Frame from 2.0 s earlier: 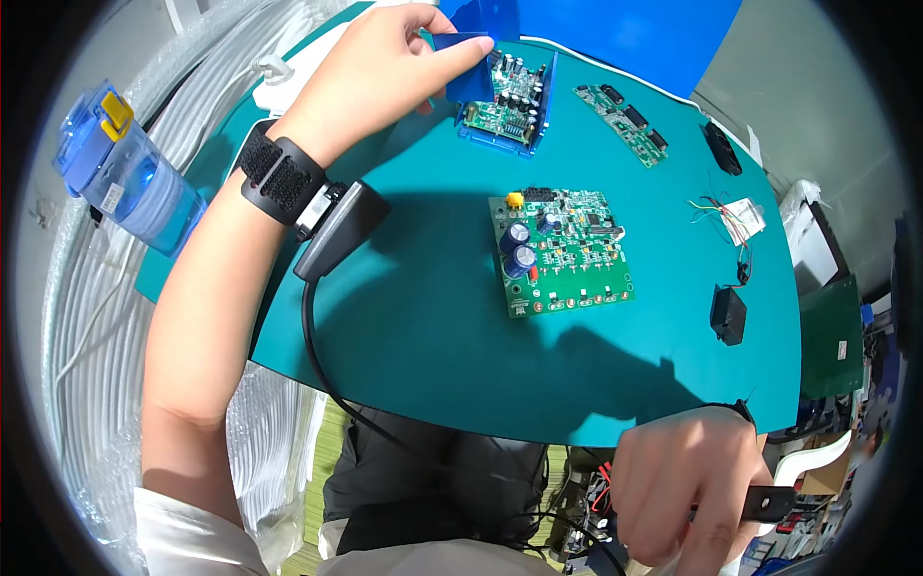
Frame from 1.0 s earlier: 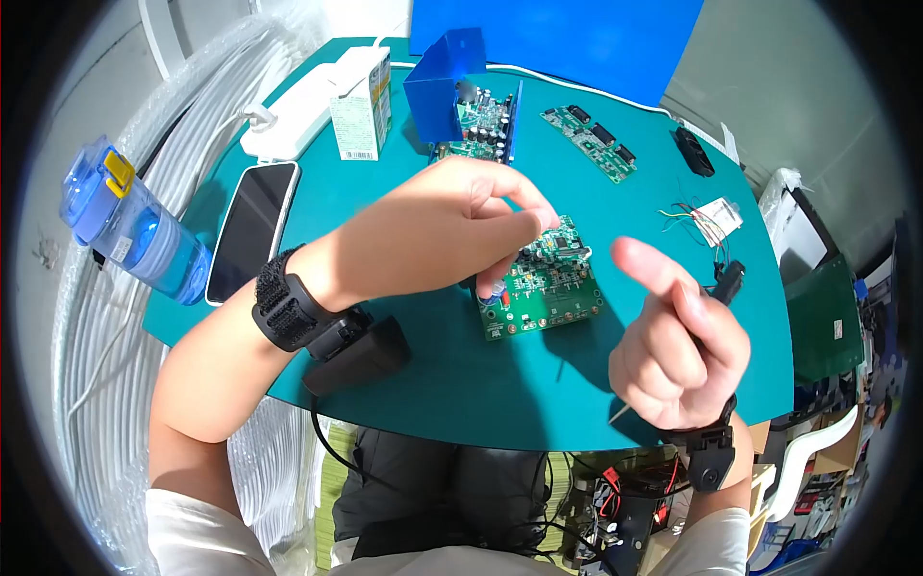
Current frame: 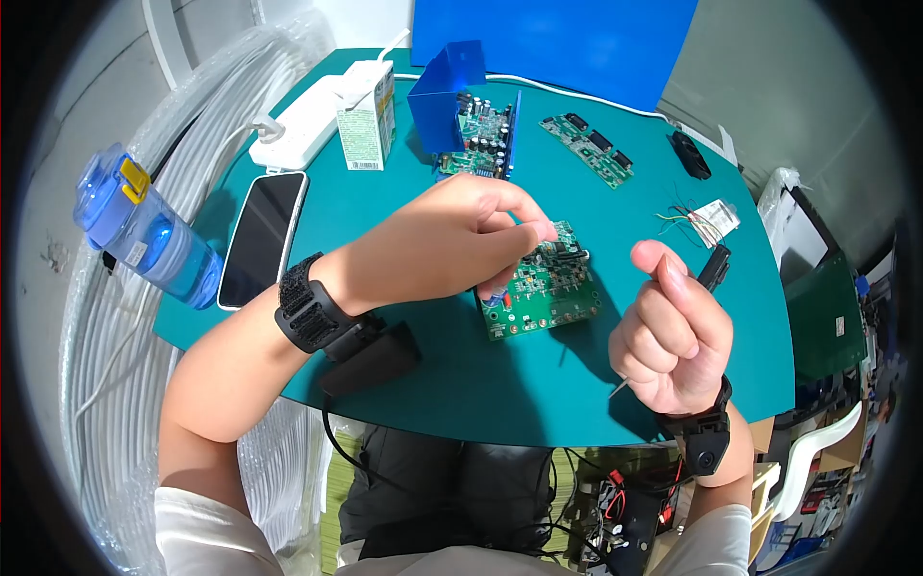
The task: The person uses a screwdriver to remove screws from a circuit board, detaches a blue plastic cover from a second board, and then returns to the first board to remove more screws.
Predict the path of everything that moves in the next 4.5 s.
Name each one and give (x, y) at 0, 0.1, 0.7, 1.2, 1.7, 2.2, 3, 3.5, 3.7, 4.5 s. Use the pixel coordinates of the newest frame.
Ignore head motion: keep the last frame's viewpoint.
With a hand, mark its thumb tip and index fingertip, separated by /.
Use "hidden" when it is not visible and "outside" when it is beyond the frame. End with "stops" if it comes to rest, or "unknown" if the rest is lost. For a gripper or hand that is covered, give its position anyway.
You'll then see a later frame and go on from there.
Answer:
black screwdriver: (681, 310) (681, 310) (673, 332) hidden hidden hidden (798, 322) (655, 249) (646, 253) (622, 257)
left hand: (533, 238)/(543, 247) (532, 238)/(543, 248) (538, 244)/(549, 255) (542, 253)/(546, 261) (540, 259)/(547, 264) (547, 259)/(549, 266) (555, 334)/(564, 244) (531, 340)/(564, 243) (532, 336)/(566, 254) (532, 307)/(549, 272)
right hand: (664, 264)/(608, 235) (662, 263)/(606, 237) (657, 337)/(648, 334) outside unknown

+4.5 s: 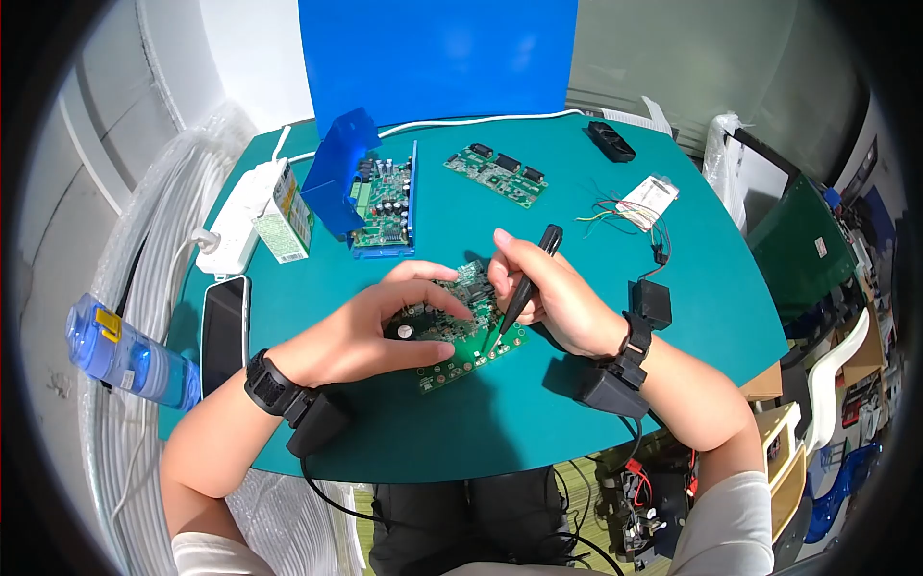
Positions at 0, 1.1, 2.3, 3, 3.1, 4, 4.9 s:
black screwdriver: (525, 287) (518, 299) (538, 296) (547, 272) (546, 273) (542, 276) (531, 269)
left hand: (448, 358)/(460, 319) (439, 355)/(463, 324) (440, 352)/(460, 328) (433, 343)/(464, 310) (432, 346)/(463, 310) (432, 330)/(462, 312) (446, 334)/(461, 319)
right hand: (504, 230)/(507, 293) (480, 269)/(495, 312) (498, 259)/(528, 300) (506, 245)/(548, 278) (503, 247)/(546, 279) (499, 247)/(539, 283) (503, 221)/(522, 266)

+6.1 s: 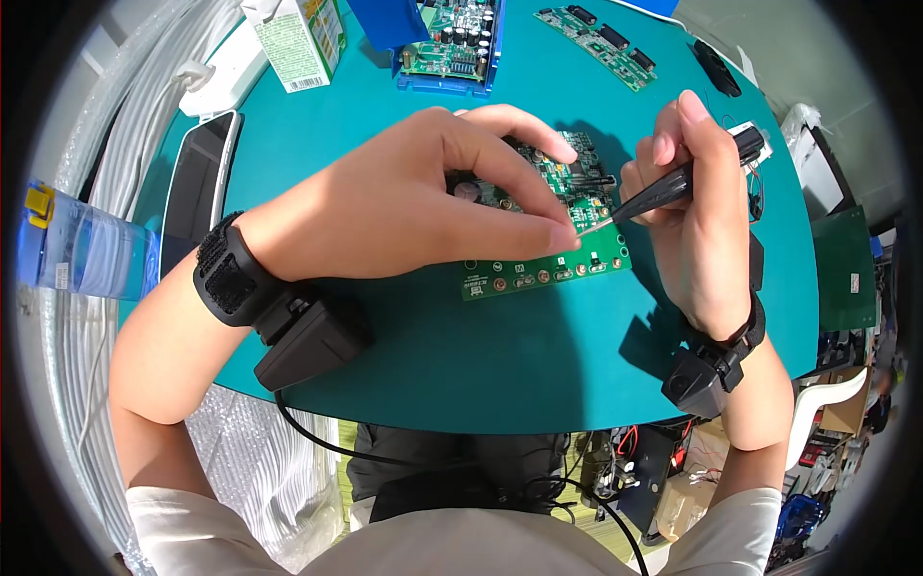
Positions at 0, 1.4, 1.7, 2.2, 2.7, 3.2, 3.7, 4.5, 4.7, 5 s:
black screwdriver: (671, 187) (661, 181) (661, 181) (663, 179) (668, 185) (682, 217) (694, 171) (708, 184) (704, 183) (694, 171)
left hand: (541, 245)/(538, 236) (545, 239)/(533, 234) (546, 239)/(536, 234) (541, 241)/(530, 236) (541, 241)/(531, 236) (541, 240)/(530, 235) (551, 220)/(538, 219) (519, 214)/(556, 187) stops
right hand: (688, 96)/(647, 157) (680, 94)/(645, 151) (681, 95)/(645, 148) (675, 99)/(644, 142) (681, 105)/(645, 141) (703, 124)/(673, 141) (715, 107)/(690, 114) (683, 135)/(692, 172) (676, 133)/(685, 169) (665, 122)/(679, 162)

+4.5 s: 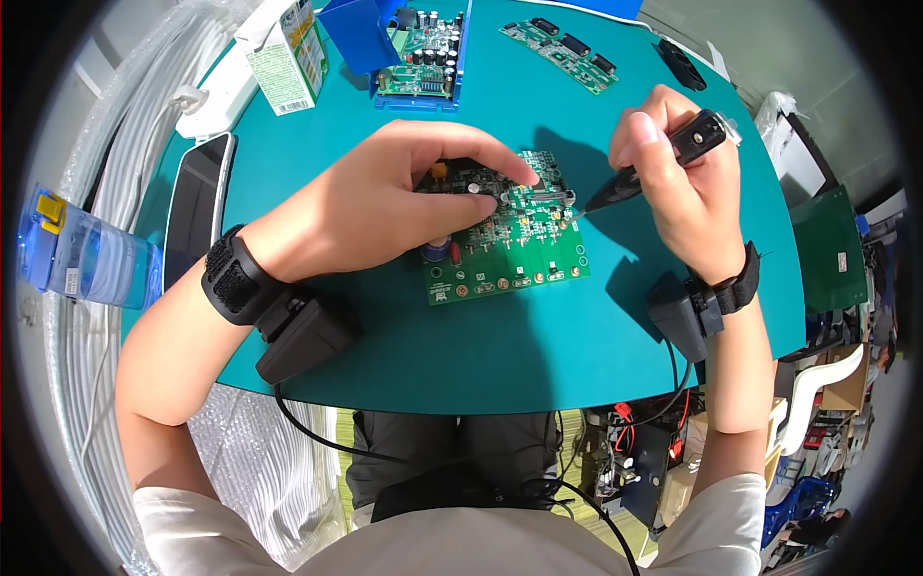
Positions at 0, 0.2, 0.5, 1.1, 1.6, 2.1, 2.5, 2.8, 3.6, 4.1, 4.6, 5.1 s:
large green circuit board with capacitors: (505, 228) (505, 227) (505, 228) (503, 230) (504, 230) (500, 232) (499, 230) (498, 229) (500, 228) (499, 230) (497, 229) (510, 251)
black screwdriver: (649, 167) (645, 167) (635, 157) (630, 156) (636, 171) (632, 170) (635, 172) (633, 171) (647, 173) (644, 155) (646, 181) (649, 185)
left hand: (483, 211)/(516, 186) (481, 211)/(514, 189) (482, 210)/(514, 189) (483, 212)/(519, 194) (484, 211)/(516, 199) (489, 208)/(518, 202) (492, 206)/(518, 204) (491, 204)/(517, 205) (496, 205)/(517, 208) (496, 204)/(514, 211) (497, 203)/(515, 211) (496, 253)/(523, 227)
right hand: (619, 127)/(635, 159) (612, 125)/(629, 157) (601, 117)/(624, 152) (597, 116)/(616, 144) (594, 143)/(620, 181) (594, 136)/(606, 168) (601, 136)/(620, 175) (598, 133)/(617, 171) (710, 84)/(652, 138) (676, 55)/(678, 153) (710, 83)/(668, 185) (698, 75)/(688, 185)

